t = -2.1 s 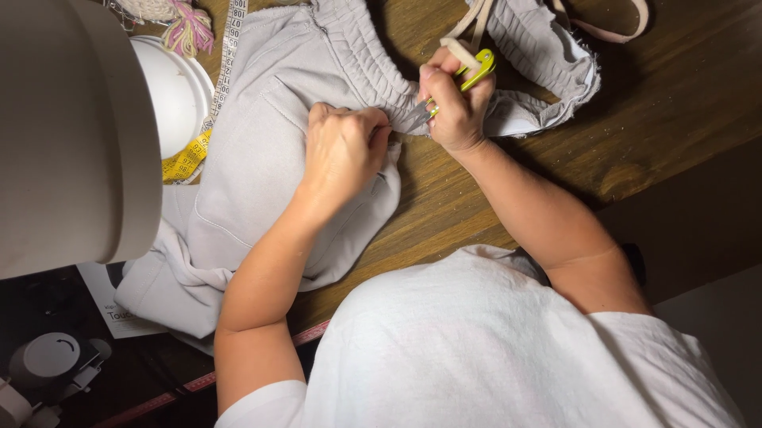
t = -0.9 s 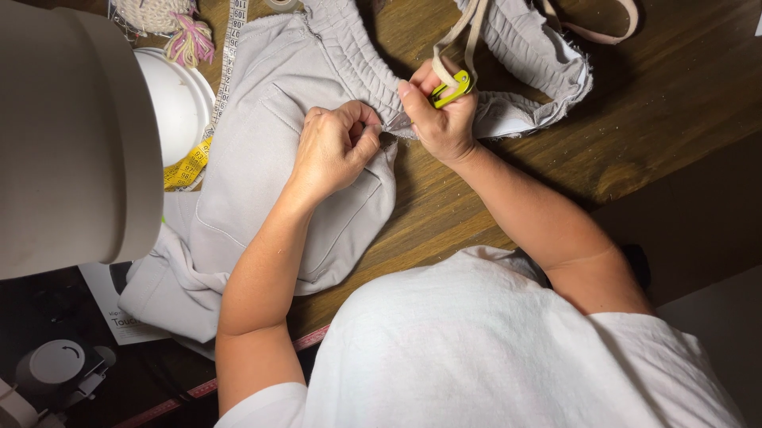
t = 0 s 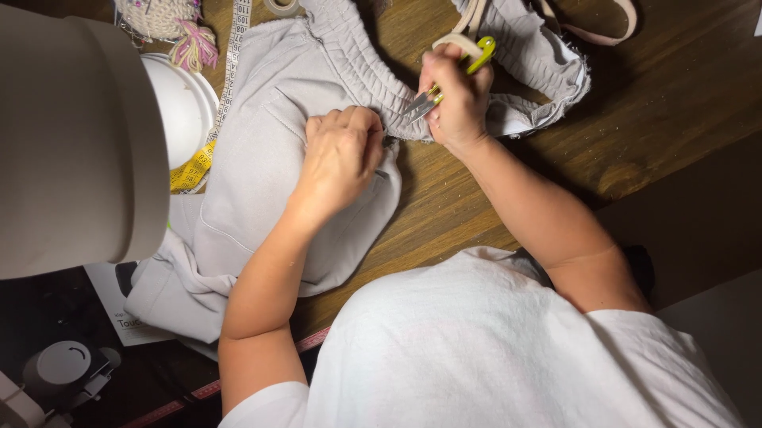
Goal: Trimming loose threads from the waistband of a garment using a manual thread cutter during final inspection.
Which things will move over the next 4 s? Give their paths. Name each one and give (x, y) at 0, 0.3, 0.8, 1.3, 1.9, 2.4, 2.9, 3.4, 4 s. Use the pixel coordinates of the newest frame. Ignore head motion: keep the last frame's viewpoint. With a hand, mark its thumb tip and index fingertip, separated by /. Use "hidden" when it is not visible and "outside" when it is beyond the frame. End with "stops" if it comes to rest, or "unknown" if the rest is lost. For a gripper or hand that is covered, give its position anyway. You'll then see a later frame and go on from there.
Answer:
yellow thread snips with beige cord: (445, 86) (431, 70) (450, 86) (445, 104) (442, 109) (444, 105) (444, 103) (456, 91) (435, 90)
right hand: (429, 58)/(436, 77) (428, 37)/(427, 61) (414, 80)/(426, 91) (407, 93)/(431, 108) (403, 99)/(427, 115) (404, 98)/(425, 111) (405, 96)/(424, 109) (421, 84)/(440, 97) (405, 73)/(410, 93)

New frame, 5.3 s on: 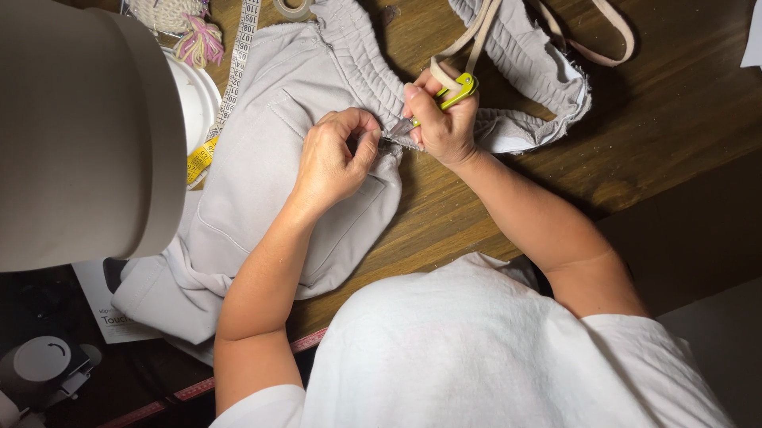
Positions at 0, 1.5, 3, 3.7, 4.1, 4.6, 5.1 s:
right hand: (409, 84)/(414, 108) (411, 80)/(414, 106) (399, 95)/(414, 112) (429, 72)/(430, 97) (424, 68)/(414, 103) (414, 80)/(409, 109) (410, 73)/(408, 105)

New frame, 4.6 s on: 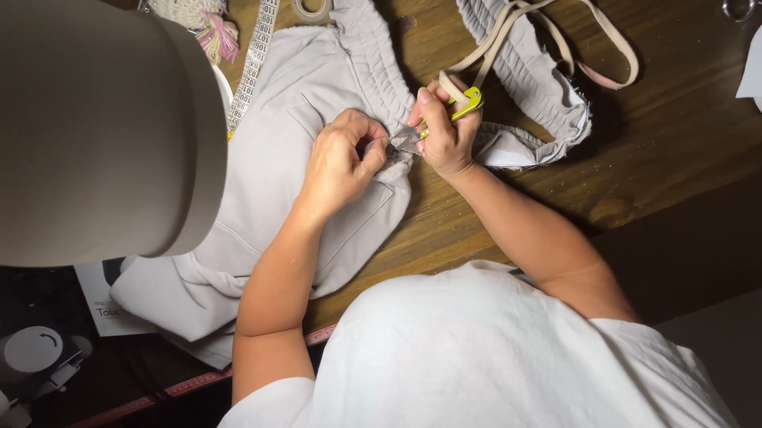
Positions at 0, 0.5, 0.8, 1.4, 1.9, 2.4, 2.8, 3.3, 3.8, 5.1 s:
yellow thread snips with beige cord: (438, 124) (438, 118) (433, 115) (440, 120) (437, 128) (430, 124) (442, 121) (437, 104) (438, 124) (440, 113)
right hand: (427, 90)/(420, 118) (425, 83)/(419, 114) (416, 80)/(411, 118) (422, 94)/(426, 112) (425, 93)/(420, 122) (407, 99)/(413, 119) (424, 91)/(425, 94) (429, 71)/(425, 105) (415, 96)/(419, 118) (422, 86)/(425, 111)

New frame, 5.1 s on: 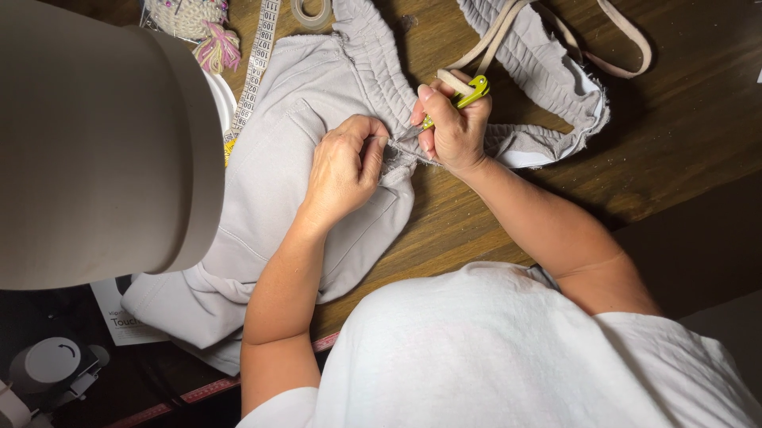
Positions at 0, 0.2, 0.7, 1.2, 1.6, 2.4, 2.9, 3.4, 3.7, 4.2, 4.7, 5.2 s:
yellow thread snips with beige cord: (443, 112) (441, 114) (439, 115) (441, 115) (441, 116) (431, 115) (435, 114) (439, 106) (436, 112) (428, 116) (438, 105) (426, 101)
left hand: (378, 140)/(381, 142) (379, 139)/(381, 140) (375, 140)/(380, 140) (376, 137)/(379, 139) (378, 136)/(380, 140) (374, 145)/(379, 144) (374, 143)/(379, 142) (371, 137)/(374, 140) (364, 132)/(369, 135) (371, 127)/(371, 133) (370, 134)/(367, 135) (369, 135)/(369, 133)
right hand: (423, 86)/(428, 111) (420, 87)/(425, 111) (407, 94)/(413, 119) (418, 89)/(425, 110) (417, 93)/(425, 114) (418, 83)/(416, 110) (415, 82)/(418, 109) (409, 86)/(419, 111) (413, 86)/(420, 106) (391, 96)/(407, 120) (413, 80)/(426, 102) (417, 69)/(410, 103)

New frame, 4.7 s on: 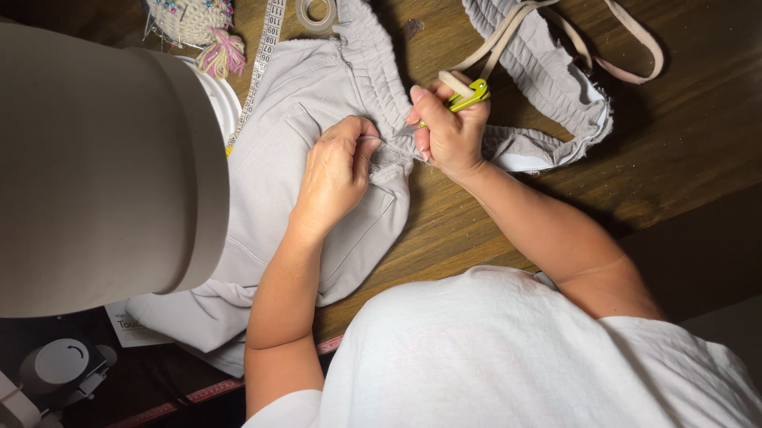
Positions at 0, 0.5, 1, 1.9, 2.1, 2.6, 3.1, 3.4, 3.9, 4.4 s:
yellow thread snips with beige cord: (443, 112) (431, 109) (429, 113) (427, 112) (428, 110) (424, 114) (427, 109) (425, 109) (427, 110) (421, 111)
left hand: (374, 141)/(371, 142) (373, 142)/(374, 140) (368, 135)/(370, 139) (363, 135)/(364, 136) (363, 134)/(364, 135) (363, 134)/(365, 135) (356, 129)/(355, 133) (356, 130)/(356, 133) (362, 135)/(356, 132) (368, 143)/(361, 138)
right hand: (418, 87)/(432, 109) (423, 77)/(415, 110) (409, 81)/(414, 110) (406, 83)/(415, 105) (404, 84)/(416, 108) (391, 94)/(403, 115) (403, 86)/(415, 109) (400, 86)/(413, 106) (397, 90)/(412, 109) (410, 77)/(401, 113)

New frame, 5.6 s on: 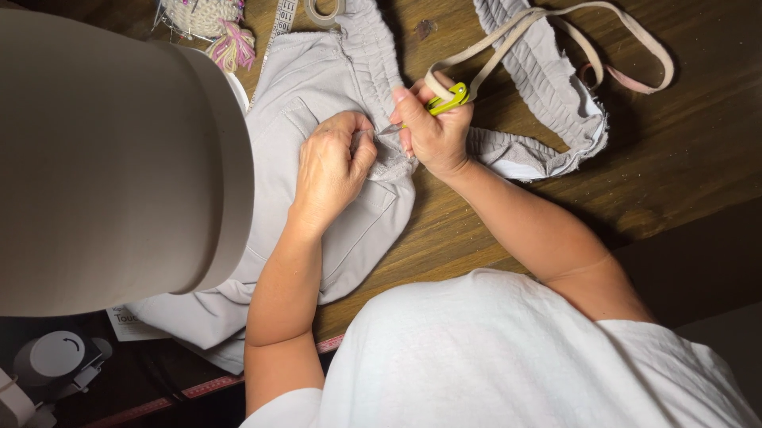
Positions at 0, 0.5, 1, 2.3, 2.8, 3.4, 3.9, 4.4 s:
right hand: (401, 89)/(413, 113) (400, 92)/(409, 110) (418, 80)/(422, 99) (401, 79)/(415, 103) (402, 79)/(412, 103) (400, 79)/(411, 105) (425, 62)/(398, 97) (410, 86)/(407, 112)

